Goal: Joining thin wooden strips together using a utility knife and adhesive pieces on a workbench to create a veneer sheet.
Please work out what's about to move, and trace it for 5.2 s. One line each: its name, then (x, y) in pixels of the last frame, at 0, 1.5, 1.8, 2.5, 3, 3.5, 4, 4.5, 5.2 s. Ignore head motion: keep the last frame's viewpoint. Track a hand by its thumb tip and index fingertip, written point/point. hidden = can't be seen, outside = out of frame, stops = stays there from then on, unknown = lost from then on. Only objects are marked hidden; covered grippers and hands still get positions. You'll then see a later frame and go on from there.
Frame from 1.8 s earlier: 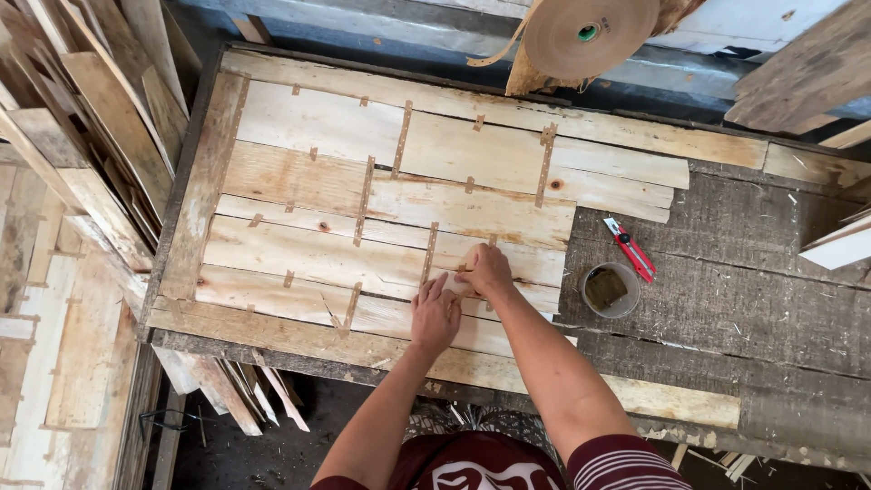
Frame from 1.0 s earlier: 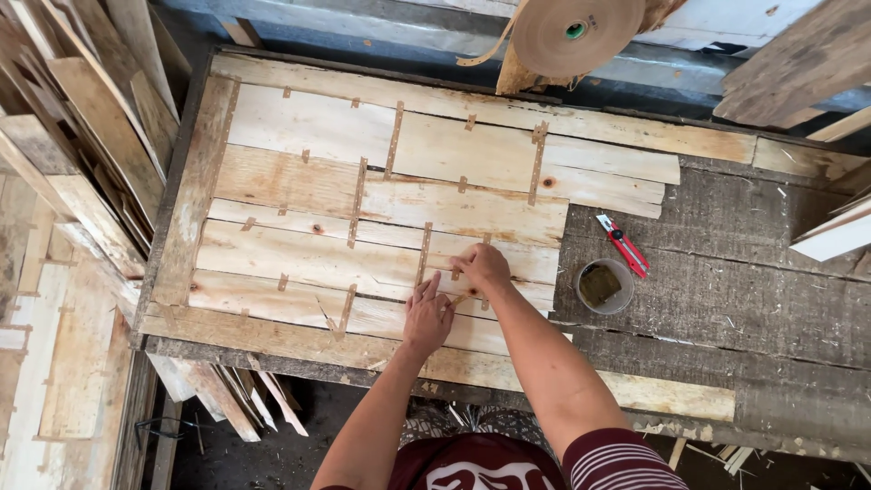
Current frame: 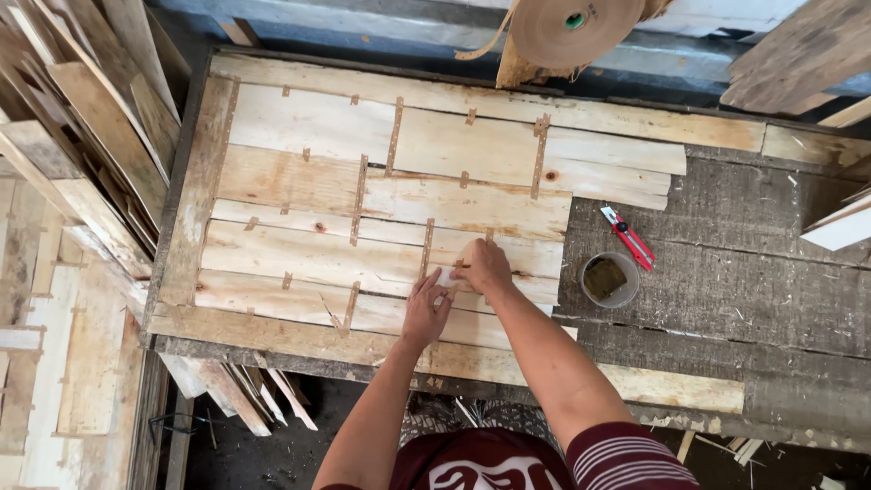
brown paper tape strip: (450, 291) (453, 288) (473, 287) (586, 300) (596, 311) (614, 282) (608, 277) (602, 286) (455, 267)
left hand: (449, 300)/(446, 298) (450, 296)/(444, 294) (469, 297)/(465, 302) (521, 273)/(550, 281) (587, 313)/(582, 312) (610, 290)/(590, 289) (600, 284)/(586, 282) (607, 284)/(585, 284) (451, 278)/(452, 281)
right hand: (450, 277)/(475, 250) (462, 260)/(473, 260) (482, 282)/(478, 273) (610, 295)/(609, 297) (616, 302)/(621, 297) (615, 289)/(636, 272) (607, 282)/(632, 270) (605, 278)/(632, 273) (556, 256)/(565, 256)

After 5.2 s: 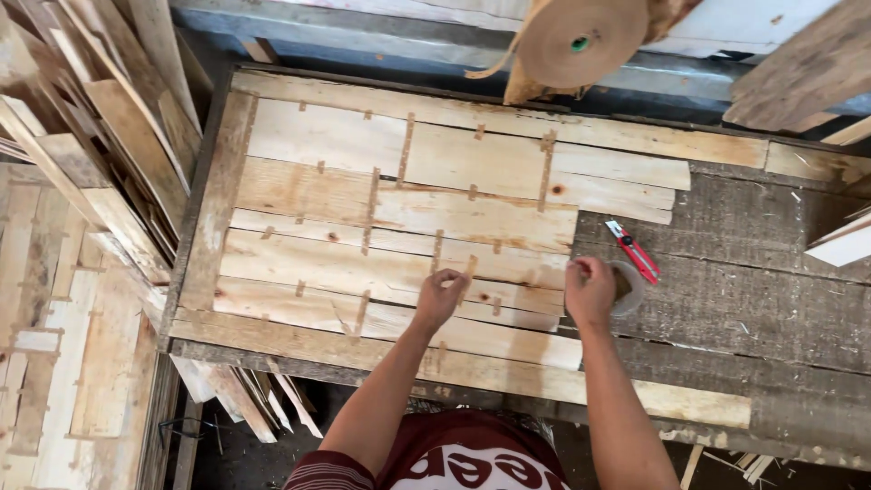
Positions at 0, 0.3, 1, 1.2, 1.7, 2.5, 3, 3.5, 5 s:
brown paper tape strip: (470, 268) (397, 259) (397, 262) (398, 262) (399, 262) (397, 262) (399, 264) hidden (388, 248)
left hand: (466, 278)/(466, 282) (392, 268)/(394, 274) (388, 271)/(392, 282) (390, 270)/(393, 281) (390, 270)/(392, 282) (393, 267)/(392, 282) (399, 270)/(396, 275) (411, 283)/(409, 286) (375, 258)/(377, 254)
right hand: (571, 262)/(579, 263) (453, 263)/(457, 260) (400, 251)/(412, 245) (400, 252)/(413, 247) (399, 251)/(414, 245) (397, 262)/(415, 243) (399, 261)/(415, 241) (397, 260)/(415, 236) (407, 268)/(406, 272)

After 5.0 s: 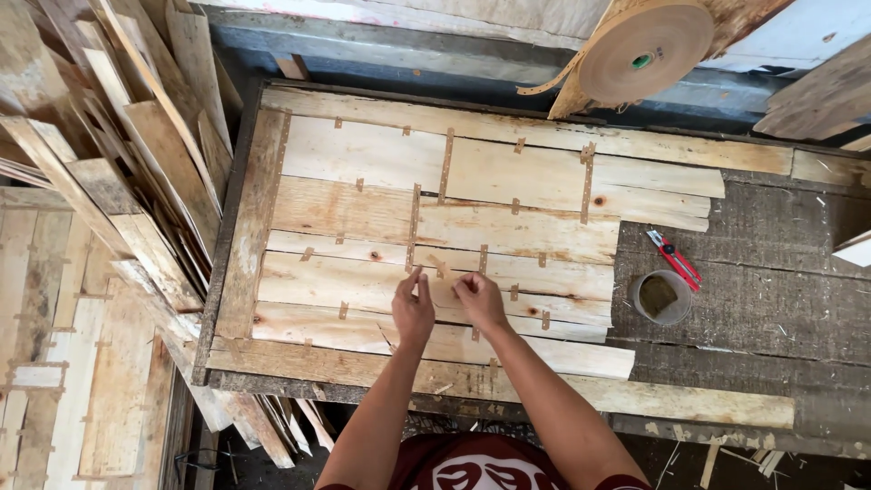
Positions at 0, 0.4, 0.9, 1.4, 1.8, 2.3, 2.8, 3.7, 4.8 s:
brown paper tape strip: (434, 264) (460, 293) (452, 286) (470, 302) (506, 326) (498, 321) (461, 290) (447, 253) (447, 255)
left hand: (422, 275)/(421, 271) (451, 297)/(443, 284) (439, 300)/(443, 300) (459, 313)/(462, 310) (496, 332)/(494, 334) (486, 331)/(484, 334) (452, 306)/(452, 308) (443, 261)/(443, 270) (443, 261)/(443, 269)
right hand: (455, 282)/(453, 286) (473, 295)/(478, 293) (476, 292)/(489, 253) (523, 279)/(516, 274) (559, 317)/(554, 312) (512, 313)/(513, 312) (471, 281)/(473, 280) (449, 241)/(461, 244) (446, 240)/(466, 244)

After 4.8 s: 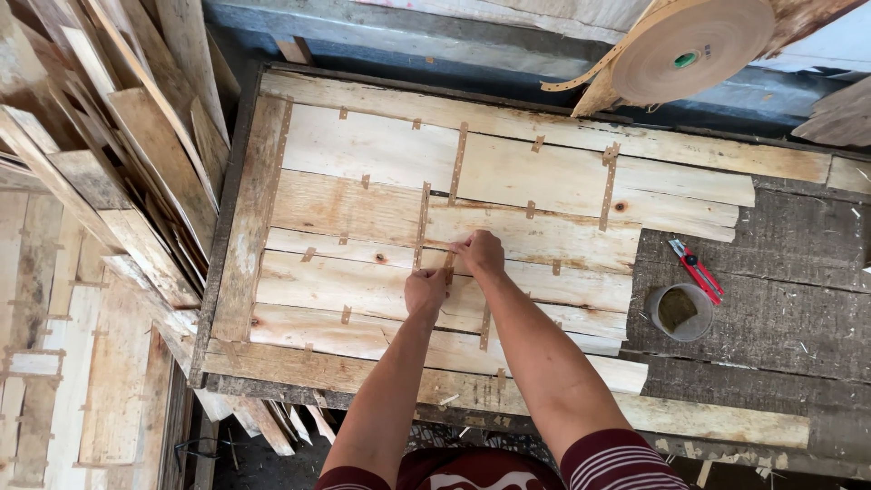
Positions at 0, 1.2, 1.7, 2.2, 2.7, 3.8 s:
brown paper tape strip: (449, 261) (450, 264) (442, 265) (433, 267) (434, 276) (434, 275)
left hand: (444, 269)/(444, 276) (455, 270)/(449, 275) (469, 287)/(467, 288) (439, 282)/(432, 272) (430, 281)/(428, 275) (426, 272)/(430, 274)

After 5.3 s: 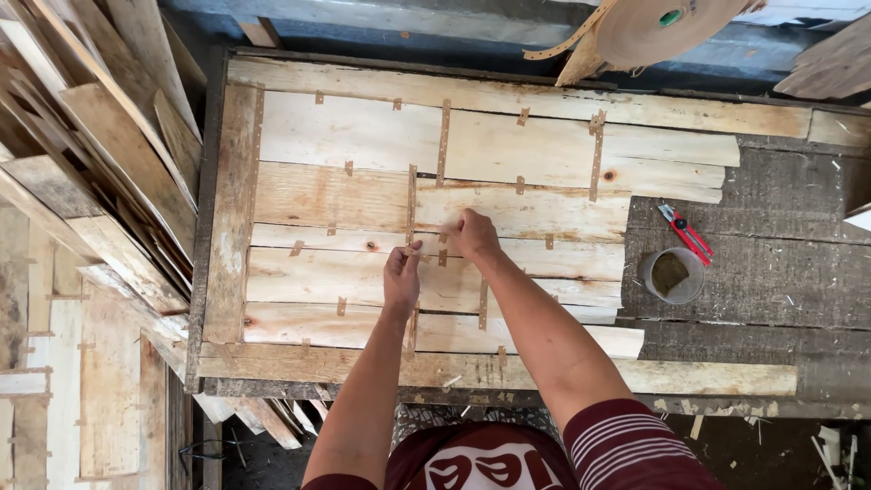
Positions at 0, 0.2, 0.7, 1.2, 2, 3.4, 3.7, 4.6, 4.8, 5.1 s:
brown paper tape strip: (423, 253) (425, 252) (427, 256) (505, 303) (663, 293) (666, 278) (670, 278) (587, 285) stops
left hand: (415, 253)/(418, 254) (418, 252)/(421, 253) (419, 253)/(420, 256) (504, 306)/(502, 301) (658, 297)/(650, 293) (664, 277)/(648, 272) (670, 281)/(658, 274) (580, 293)/(583, 300) stops
right hand: (443, 221)/(456, 225) (436, 242)/(462, 230) (450, 256)/(459, 240) (507, 306)/(509, 300) (672, 297)/(675, 295) (668, 275)/(684, 265) (688, 272)/(692, 269) (598, 270)/(601, 268) (591, 273)/(597, 267) (585, 274)/(596, 267)

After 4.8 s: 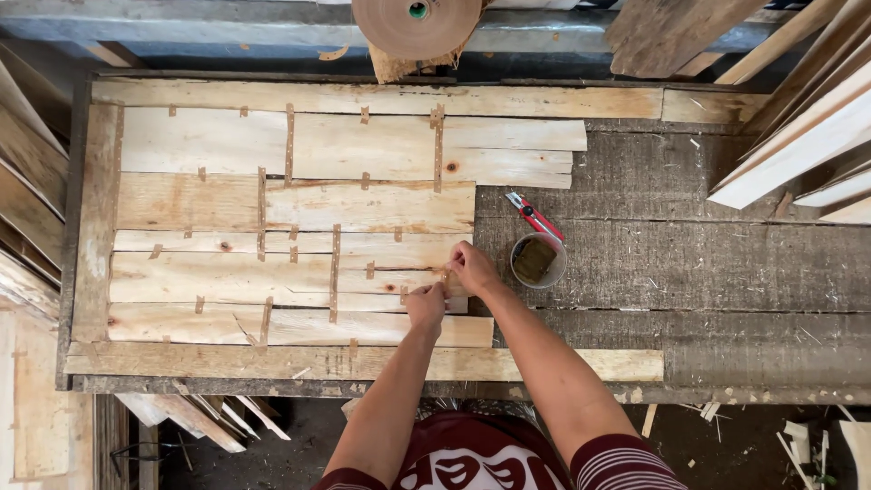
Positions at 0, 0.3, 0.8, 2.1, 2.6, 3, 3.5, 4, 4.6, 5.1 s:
brown paper tape strip: (446, 276) (445, 276) (443, 275) hidden (432, 281) (430, 281) (429, 283) (449, 294) (532, 270) (532, 265)
left hand: (440, 285)/(447, 295) (441, 286)/(446, 292) (440, 284)/(444, 289) (475, 298)/(468, 304) (426, 288)/(421, 281) (424, 289)/(422, 284) (420, 286)/(424, 288) (439, 294)/(444, 293) (436, 292)/(435, 290) (426, 327)/(428, 305)
right hand: (448, 265)/(455, 259) (443, 267)/(454, 259) (441, 265)/(453, 259) (440, 277)/(454, 258) (440, 279)/(454, 257) (443, 266)/(455, 259) (450, 258)/(456, 256) (454, 294)/(458, 289) (538, 265)/(541, 263) (528, 263)/(535, 263)

